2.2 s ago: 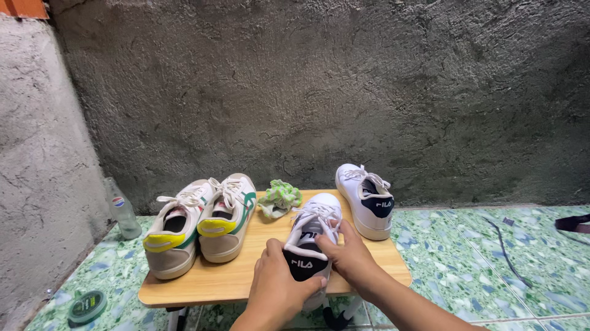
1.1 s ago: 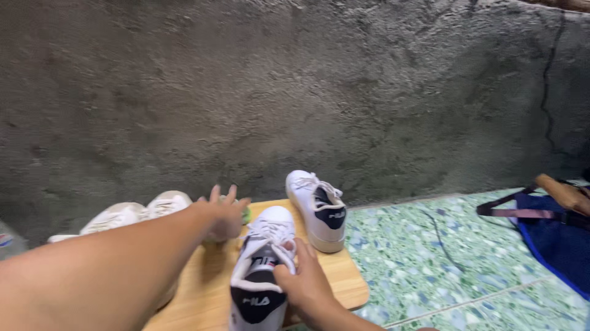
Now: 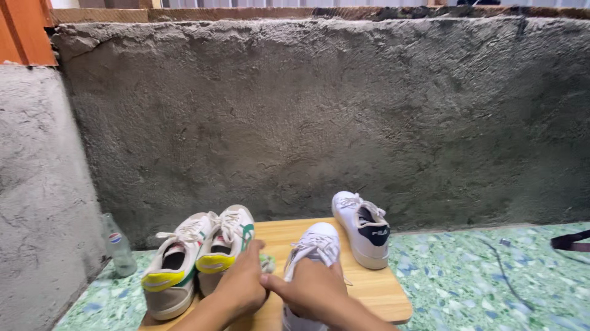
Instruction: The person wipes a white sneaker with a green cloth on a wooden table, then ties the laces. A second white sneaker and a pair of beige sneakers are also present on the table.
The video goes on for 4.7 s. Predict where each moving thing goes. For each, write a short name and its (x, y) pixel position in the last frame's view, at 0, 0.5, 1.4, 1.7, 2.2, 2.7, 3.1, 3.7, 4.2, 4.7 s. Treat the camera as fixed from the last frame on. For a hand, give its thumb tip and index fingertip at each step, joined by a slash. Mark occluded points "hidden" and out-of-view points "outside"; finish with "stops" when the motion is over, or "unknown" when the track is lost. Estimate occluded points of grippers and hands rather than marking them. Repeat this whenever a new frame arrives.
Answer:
white Fila sneaker: (314, 256) (299, 270) (302, 270) (296, 267) (303, 279) (303, 279) (298, 265) (295, 261) (304, 273) (296, 273)
green and white cloth: (266, 264) (254, 240) (302, 272) (305, 271) (275, 217) (279, 230) (317, 299) (299, 286) (242, 210) (254, 225)
left hand: (264, 273)/(260, 241) (254, 224)/(249, 220) (300, 298)/(302, 266) (309, 299)/(312, 262) (271, 225)/(268, 215) (284, 241)/(277, 231) (319, 316)/(317, 291) (306, 307)/(303, 275) (252, 212)/(241, 216) (253, 237)/(249, 231)
right hand: (262, 281)/(299, 288) (327, 275)/(310, 271) (323, 239)/(323, 241) (326, 253)/(331, 258) (319, 261)/(331, 272) (321, 262)/(331, 272) (324, 261)/(334, 273) (322, 261)/(332, 271) (313, 255)/(328, 251) (304, 270)/(328, 263)

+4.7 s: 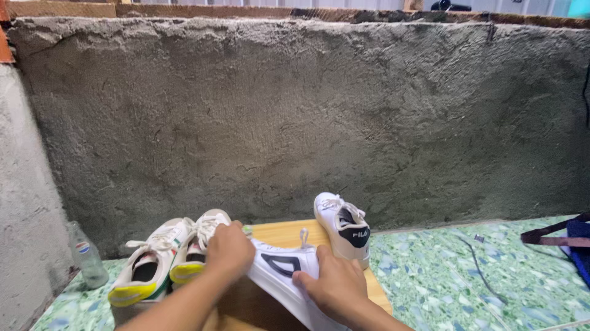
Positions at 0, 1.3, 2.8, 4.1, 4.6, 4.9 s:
white Fila sneaker: (288, 280) (296, 280) (307, 280) (297, 285) (258, 246) (231, 240)
green and white cloth: (246, 231) (291, 243) (282, 243) (278, 257) (306, 247) (297, 202)
left hand: (245, 243)/(240, 236) (283, 254)/(283, 240) (284, 256)/(279, 242) (276, 266)/(277, 251) (304, 260)/(294, 240) (287, 222)/(291, 195)
right hand: (296, 278)/(320, 269) (300, 279)/(318, 268) (314, 266)/(330, 263) (330, 282)/(323, 287) (313, 244)/(302, 251) (293, 211)/(281, 212)

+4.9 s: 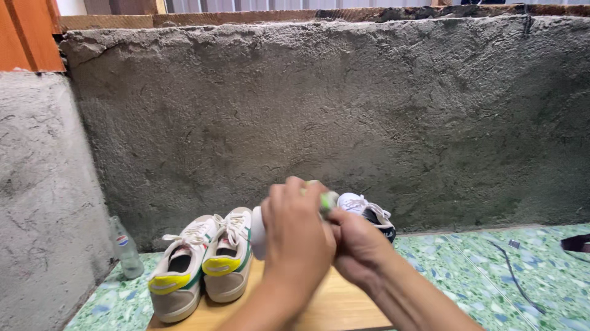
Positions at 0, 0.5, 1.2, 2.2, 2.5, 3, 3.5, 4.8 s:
white Fila sneaker: (261, 234) (308, 254) (339, 256) (334, 265) (331, 225) (341, 239) (349, 250) (336, 230)
green and white cloth: (325, 200) (293, 159) (333, 178) (340, 170) (330, 285) (296, 290) (299, 291) (303, 245)
left hand: (316, 218)/(319, 193) (300, 163)/(287, 146) (327, 199)/(314, 184) (346, 183)/(332, 162) (319, 296)/(334, 259) (296, 294)/(287, 267) (303, 300)/(294, 274) (304, 264)/(293, 233)
right hand: (320, 208)/(309, 209) (339, 175)/(329, 167) (352, 184)/(366, 173) (353, 182)/(367, 173) (361, 182)/(376, 175) (377, 188)/(395, 185) (384, 201)/(410, 198) (369, 183)/(370, 205)

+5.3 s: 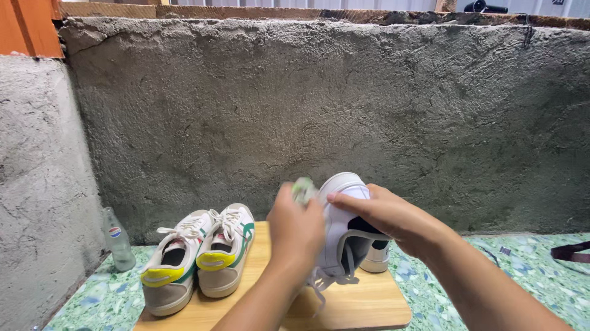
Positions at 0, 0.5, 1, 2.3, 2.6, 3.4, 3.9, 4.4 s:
white Fila sneaker: (341, 234) (342, 244) (338, 255) (324, 255) (321, 249) (342, 259) (340, 249) (345, 252)
green and white cloth: (303, 190) (285, 263) (259, 279) (348, 164) (332, 176) (278, 246) (279, 246) (284, 246)
left hand: (315, 197)/(305, 195) (281, 270)/(272, 254) (269, 278)/(253, 272) (345, 177)/(330, 169) (334, 179)/(321, 178) (288, 238)/(269, 230) (283, 245)/(271, 235) (286, 244)/(278, 234)
right hand: (332, 196)/(331, 209) (349, 207)/(348, 218) (354, 221)/(363, 227) (326, 235)/(319, 203) (334, 256)/(325, 202) (349, 210)/(341, 227) (359, 215)/(366, 219) (361, 216)/(375, 225)

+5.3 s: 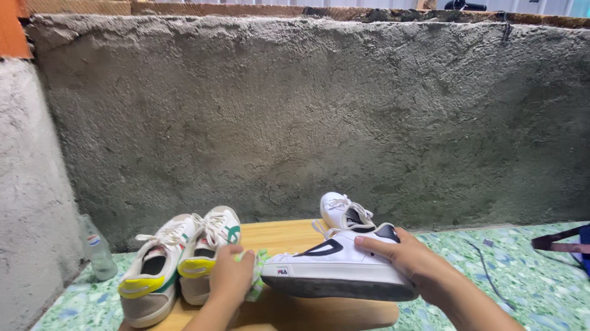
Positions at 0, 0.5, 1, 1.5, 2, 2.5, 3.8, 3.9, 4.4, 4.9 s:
white Fila sneaker: (336, 267) (316, 261) (332, 269) (286, 269) (276, 265) (267, 267) (306, 292) (310, 290) (298, 248) (319, 246)
green and white cloth: (255, 272) (275, 257) (300, 238) (330, 214) (333, 226) (329, 219) (311, 223) (318, 228) (294, 194) (307, 182)
left hand: (251, 251)/(242, 250) (337, 233)/(330, 228) (288, 273)/(275, 264) (328, 229)/(318, 221) (334, 233)/(325, 219) (343, 223)/(324, 209) (320, 204)/(323, 214) (326, 208)/(327, 215) (283, 162)/(295, 166) (311, 184)/(292, 175)
right hand: (356, 239)/(370, 240) (342, 232)/(358, 230) (333, 247)/(346, 229) (341, 205)/(337, 225) (344, 189)/(323, 216) (352, 196)/(321, 209) (334, 205)/(339, 214) (335, 198)/(340, 211) (301, 238)/(300, 177) (303, 226)/(314, 175)

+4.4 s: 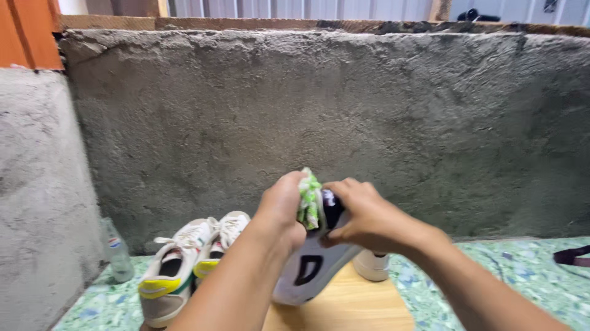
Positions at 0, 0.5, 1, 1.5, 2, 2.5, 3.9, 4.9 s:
white Fila sneaker: (313, 253) (334, 252) (327, 250) (314, 247) (316, 250) (313, 252) (317, 254) (335, 294)
green and white cloth: (309, 200) (323, 188) (298, 194) (274, 220) (278, 199) (296, 196) (243, 240) (274, 267)
left hand: (299, 168)/(311, 173) (326, 191)/(308, 182) (308, 193)/(294, 198) (282, 221)/(266, 215) (287, 204)/(275, 198) (301, 206)/(291, 190) (257, 241)/(249, 241) (278, 275)/(271, 263)
right hand: (316, 243)/(316, 184) (318, 232)/(329, 182) (318, 245)/(327, 186) (321, 249)/(326, 196) (326, 250)/(321, 194) (327, 254)/(320, 196) (331, 257)/(341, 209) (367, 310)/(378, 264)

